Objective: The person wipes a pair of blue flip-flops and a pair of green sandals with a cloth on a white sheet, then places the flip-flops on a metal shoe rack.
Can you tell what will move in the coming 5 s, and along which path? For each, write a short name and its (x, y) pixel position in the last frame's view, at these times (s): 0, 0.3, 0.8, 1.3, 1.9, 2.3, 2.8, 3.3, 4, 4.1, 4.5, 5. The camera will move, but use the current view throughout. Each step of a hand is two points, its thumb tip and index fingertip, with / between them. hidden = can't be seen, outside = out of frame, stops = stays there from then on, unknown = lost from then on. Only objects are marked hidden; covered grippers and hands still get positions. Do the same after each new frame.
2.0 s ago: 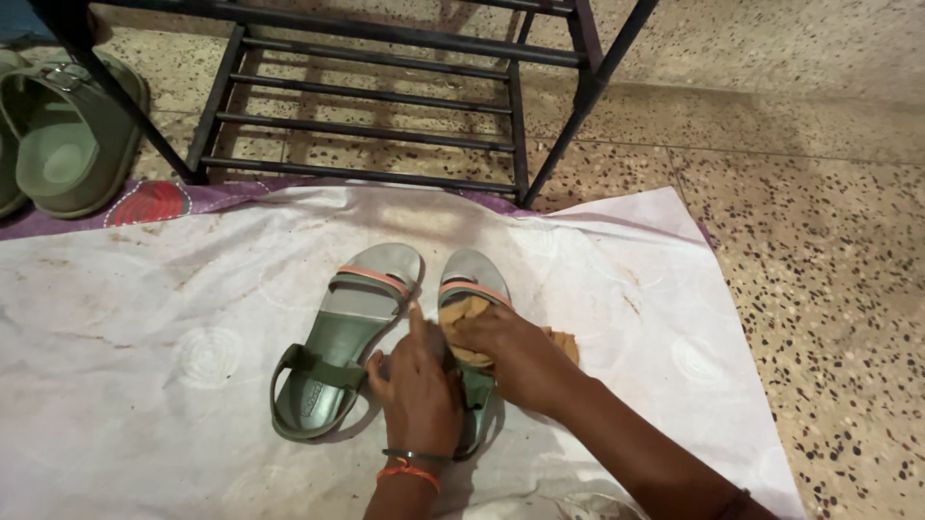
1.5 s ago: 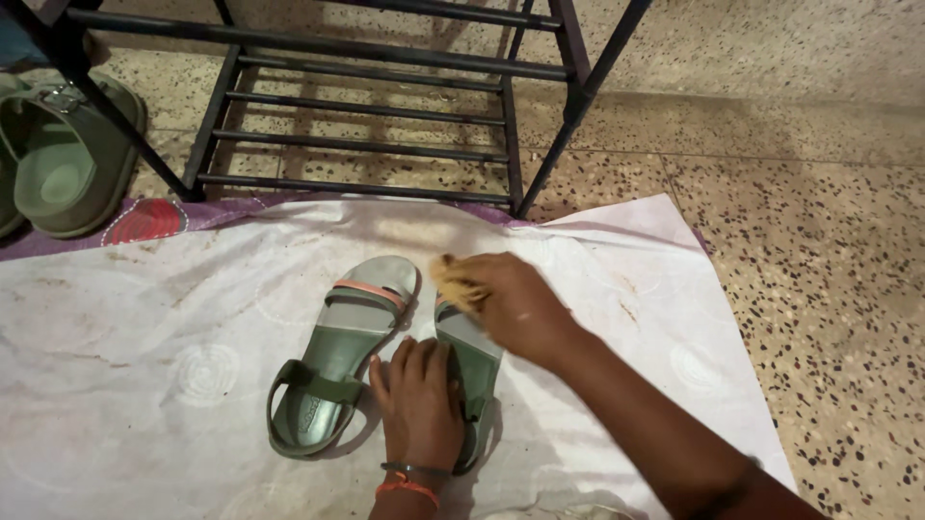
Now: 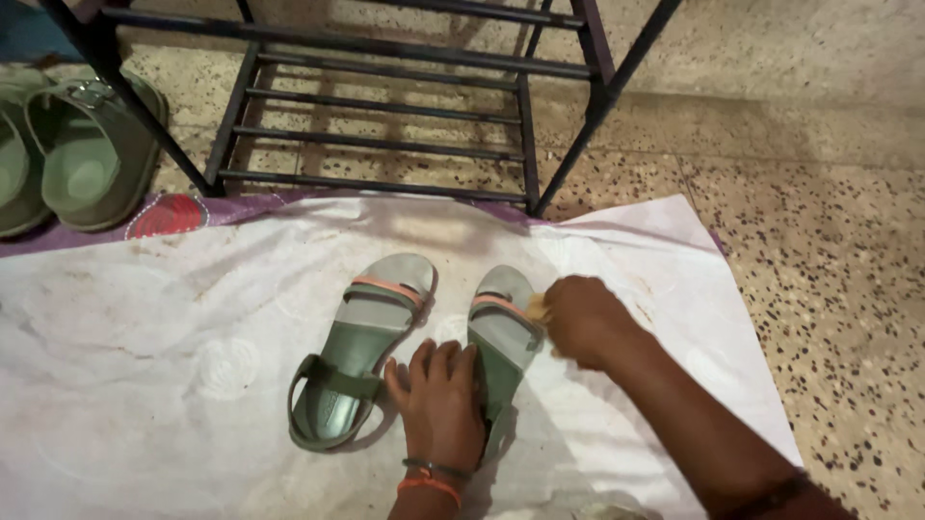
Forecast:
tan cleaning cloth: (541, 309) (497, 339) (499, 340) (496, 313) (484, 319) (485, 321) (499, 304) (463, 341) (484, 352) (519, 349) (538, 338) (485, 364)
green sandal with orange strap: (499, 358) (490, 380) (487, 374) (476, 337) (485, 330) (479, 326) (478, 325) (491, 310) (485, 315) (484, 319) (491, 319) (491, 310)
left hand: (467, 386)/(467, 346) (468, 394)/(451, 353) (461, 422)/(452, 361) (440, 341)/(434, 305) (458, 333)/(427, 324) (436, 326)/(428, 323) (399, 318)/(422, 303) (396, 323)/(391, 306) (419, 320)/(399, 312) (442, 322)/(412, 303) (471, 373)/(464, 367) (454, 349)/(453, 347)
right hand: (553, 327)/(541, 309) (520, 381)/(485, 341) (525, 372)/(490, 342) (524, 346)/(490, 312) (510, 365)/(479, 322) (513, 360)/(481, 327) (528, 340)/(497, 310) (490, 377)/(455, 344) (518, 377)/(479, 346) (554, 373)/(513, 343) (556, 350)/(528, 317) (511, 399)/(479, 350)

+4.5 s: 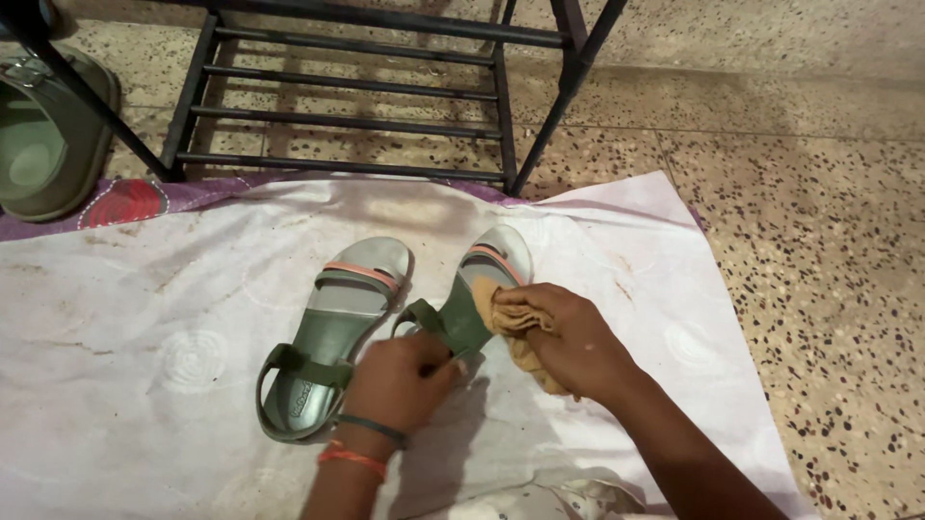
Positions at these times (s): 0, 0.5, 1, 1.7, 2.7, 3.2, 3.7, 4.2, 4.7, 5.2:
tan cleaning cloth: (516, 325) (462, 353) (501, 345) (494, 332) (479, 304) (492, 322) (513, 338) (548, 320) (495, 357) (522, 319)
green sandal with orange strap: (465, 306) (467, 298) (462, 297) (471, 288) (480, 293) (483, 288) (486, 294) (487, 300) (488, 295) (482, 301)
left hand: (448, 362)/(441, 357) (432, 339)/(431, 336) (437, 333)/(437, 337) (408, 332)/(415, 320) (480, 362)/(439, 309) (479, 367)/(419, 314) (476, 381)/(436, 317) (459, 361)/(455, 334) (433, 331)/(455, 327) (436, 335)/(447, 338)
right hand: (534, 337)/(505, 304) (488, 388)/(456, 339) (528, 369)/(494, 332) (511, 349)/(485, 308) (514, 348)/(471, 309) (509, 369)/(472, 330) (510, 390)/(493, 363) (576, 373)/(535, 339) (529, 412)/(482, 390) (538, 367)/(519, 349)

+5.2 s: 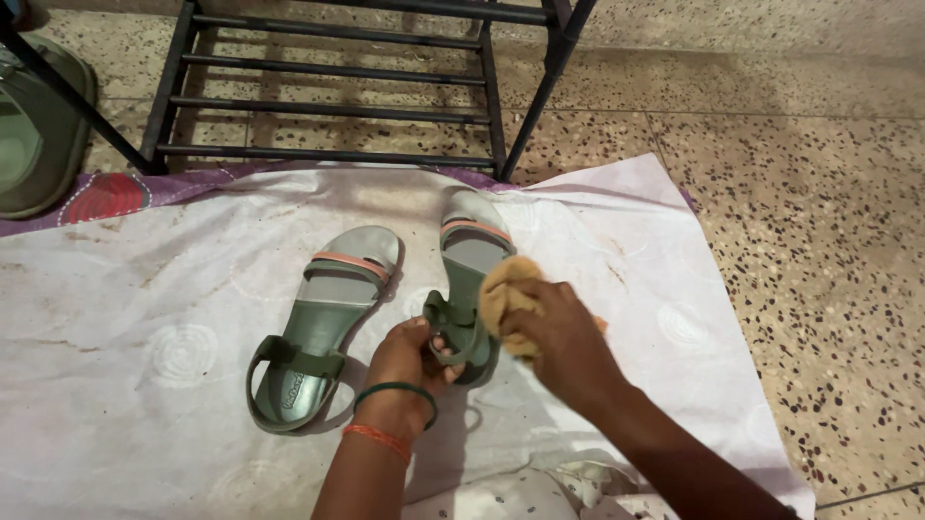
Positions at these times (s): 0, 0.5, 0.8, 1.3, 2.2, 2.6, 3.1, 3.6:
tan cleaning cloth: (512, 303) (506, 320) (553, 307) (501, 351) (549, 342) (543, 333) (548, 337) (580, 368)
green sandal with orange strap: (471, 286) (474, 284) (477, 282) (484, 267) stops
left hand: (425, 321)/(436, 324) (459, 354)/(449, 333) (468, 361)/(460, 352) (480, 317)/(476, 305) (490, 287)/(478, 279) (488, 285)/(475, 280) (488, 292)/(475, 279) (465, 299)/(456, 276)
right hand: (528, 351)/(509, 333) (529, 364)/(505, 337) (569, 333)/(549, 301) (511, 395)/(484, 363) (483, 349)/(477, 313) (499, 373)/(478, 336) (500, 373)/(486, 339) (569, 337)/(540, 307)

